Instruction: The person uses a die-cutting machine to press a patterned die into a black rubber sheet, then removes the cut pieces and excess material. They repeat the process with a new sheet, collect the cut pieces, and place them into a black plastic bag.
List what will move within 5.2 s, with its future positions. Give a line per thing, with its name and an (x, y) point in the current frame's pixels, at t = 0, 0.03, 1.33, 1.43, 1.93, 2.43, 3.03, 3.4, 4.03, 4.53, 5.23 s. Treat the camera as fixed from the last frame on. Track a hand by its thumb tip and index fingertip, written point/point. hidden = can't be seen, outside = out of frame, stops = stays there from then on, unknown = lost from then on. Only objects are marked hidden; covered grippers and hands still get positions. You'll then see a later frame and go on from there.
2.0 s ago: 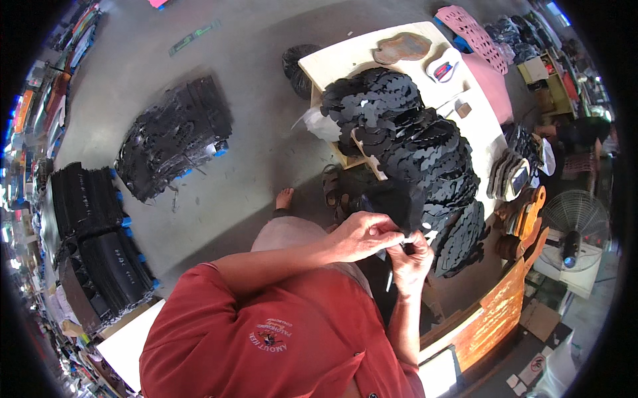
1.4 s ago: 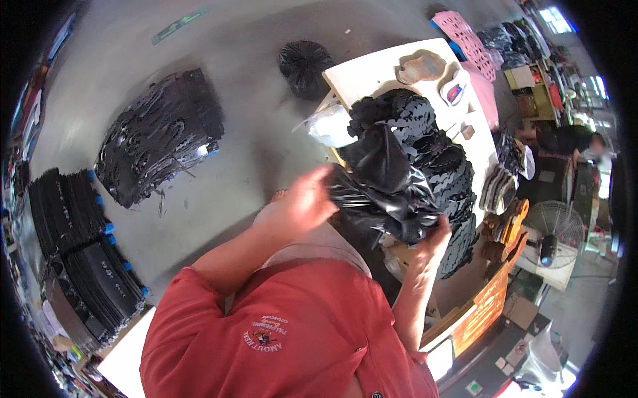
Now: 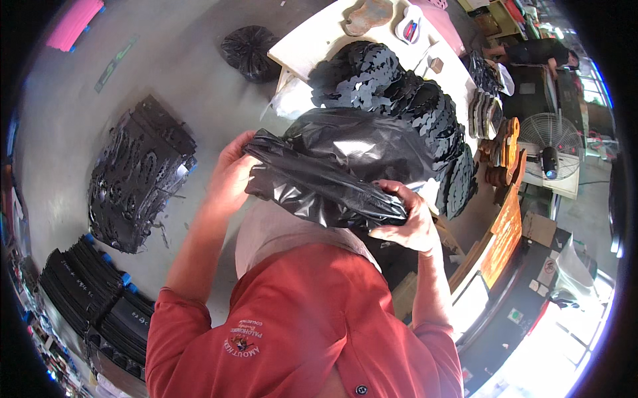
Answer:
black plastic bag: (337, 169) (337, 169) (295, 192) (288, 178) (327, 119) (336, 76) (315, 49) (322, 45) (319, 48) (325, 31) (325, 31)
bunch of black cut rubber pieces: (354, 78) (354, 78) (354, 78) (354, 78) (354, 78) (354, 78) (354, 78) (354, 78) (354, 78) (354, 78) (367, 90)
left hand: (261, 156)/(266, 133) (262, 157)/(267, 132) (233, 145)/(274, 145) (230, 126)/(268, 118) (285, 57)/(324, 56) (264, 47)/(269, 53) (295, 49)/(297, 54) (288, 34)/(287, 37) (295, 45)/(283, 34) (351, 62)/(351, 49) (362, 79)/(351, 55)
right hand: (378, 220)/(380, 183) (376, 219)/(380, 182) (371, 181)/(357, 162) (356, 178)/(345, 164) (332, 154)/(332, 137) (370, 94)/(366, 84) (335, 49)/(338, 36) (304, 73)/(308, 71) (314, 54)/(318, 51) (384, 65)/(399, 61) (380, 60)/(387, 72)

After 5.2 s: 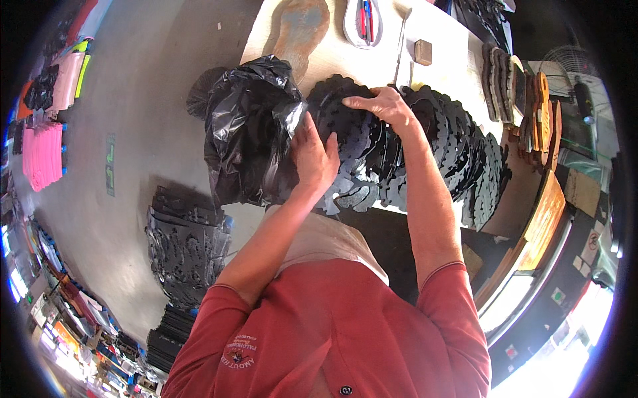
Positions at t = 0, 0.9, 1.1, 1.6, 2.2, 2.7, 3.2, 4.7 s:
bunch of black cut rubber pieces: (346, 141) (354, 142) (353, 143) (358, 146) (355, 161) (363, 163) (379, 181) (385, 260)
left hand: (333, 136)/(305, 113) (339, 121)/(303, 104) (353, 126)/(332, 107) (355, 147)/(348, 129) (332, 154)/(338, 136) (342, 153)/(344, 143) (363, 222)/(367, 165) (375, 273)/(385, 246)
right hand: (341, 109)/(361, 98) (354, 109)/(352, 96) (366, 111)/(363, 97) (364, 114)/(365, 98) (421, 142)/(407, 100) (413, 175)/(398, 156) (406, 196)/(410, 155) (402, 276)/(428, 248)

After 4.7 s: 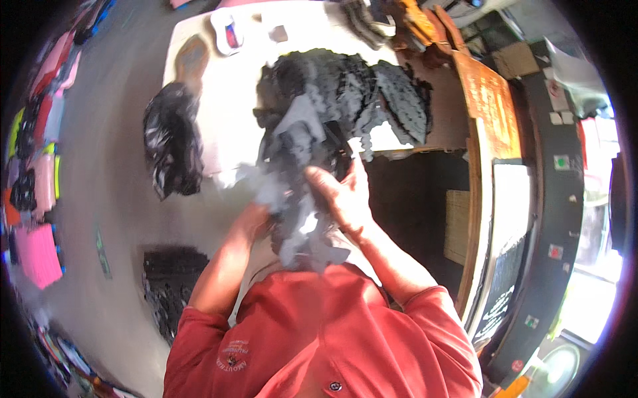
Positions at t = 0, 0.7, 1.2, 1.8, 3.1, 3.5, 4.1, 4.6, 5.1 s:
bunch of black cut rubber pieces: (301, 179) (411, 155) (444, 154) (440, 169) (441, 148) (338, 213) (303, 332) (327, 333) (365, 350)
green air blow gun with metal nozzle: hidden hidden hidden hidden hidden (482, 233) (447, 209) (435, 274) (426, 282)
left hand: (294, 193)/(303, 174) (376, 149)/(383, 151) (440, 160)/(426, 149) (416, 146)/(430, 154) (433, 155)/(428, 140) (324, 234)/(327, 199) (299, 354)/(288, 333) (323, 356)/(310, 334) (371, 363)/(348, 327)
right hand: (311, 174)/(325, 140) (428, 163)/(450, 136) (454, 158)/(465, 135) (454, 157)/(471, 129) (569, 184)/(570, 183) (510, 234)/(503, 228) (448, 223)/(445, 209) (441, 284)/(432, 279) (436, 291)/(419, 284)

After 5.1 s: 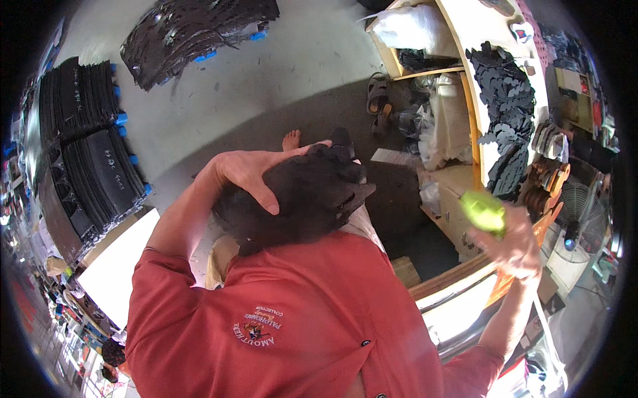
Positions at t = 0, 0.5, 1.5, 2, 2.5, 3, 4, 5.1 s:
bunch of black cut rubber pieces: (297, 194) (301, 187) (289, 127) (297, 126) (284, 132) (300, 166) (323, 188) (294, 58)
green air blow gun with metal nozzle: (483, 213) (468, 231) (468, 243) (511, 232) (503, 206) (501, 194) (468, 229) (449, 232)
left hand: (276, 216)/(329, 151) (276, 193)/(309, 154) (296, 187)/(316, 120) (265, 155)/(287, 101) (219, 143)/(249, 94) (226, 187)/(284, 131) (307, 194)/(360, 144) (301, 89)/(320, 63)
right hand: (470, 237)/(468, 211) (461, 247)/(456, 222) (449, 257)/(448, 241) (484, 237)/(491, 225) (483, 225)/(482, 206) (490, 215)/(484, 185) (470, 237)/(469, 224) (447, 242)/(447, 229)

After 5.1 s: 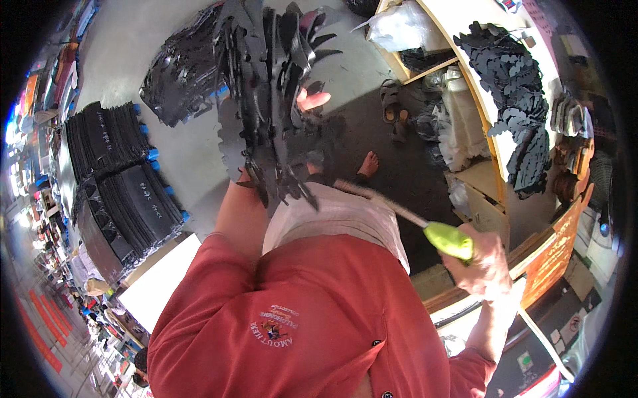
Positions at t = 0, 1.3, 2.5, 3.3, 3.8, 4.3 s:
bunch of black cut rubber pieces: (267, 95) (283, 180) (317, 217) (300, 176) (280, 122) (279, 108)
green air blow gun with metal nozzle: (449, 240) (490, 203) (479, 194) (450, 237) (447, 233) (445, 228)
left hand: (275, 122)/(297, 91) (220, 185)/(256, 140) (292, 239)/(356, 166) (260, 168)/(288, 142) (254, 120)/(266, 94) (257, 106)/(269, 86)
right hand: (446, 251)/(445, 237) (485, 227)/(471, 198) (481, 220)/(469, 197) (452, 252)/(452, 240) (449, 244)/(450, 233) (447, 238)/(451, 229)

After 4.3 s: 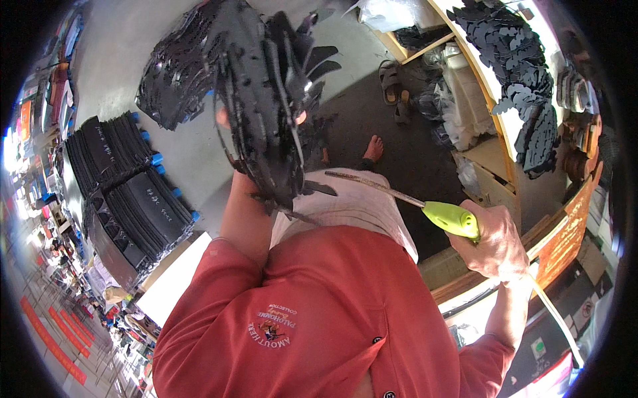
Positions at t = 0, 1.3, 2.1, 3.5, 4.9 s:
bunch of black cut rubber pieces: (267, 104) (309, 115) (310, 125) (390, 124) (401, 30)
green air blow gun with metal nozzle: (451, 219) (464, 189) (439, 220) (536, 155) (516, 245)
left hand: (244, 106)/(255, 83) (275, 110)/(303, 98) (275, 113)/(318, 96) (373, 133)/(395, 96) (378, 14)/(402, 22)
right hand: (453, 229)/(457, 219) (464, 201)/(468, 188) (443, 237)/(451, 228) (536, 177)/(534, 165) (455, 164)/(473, 144)

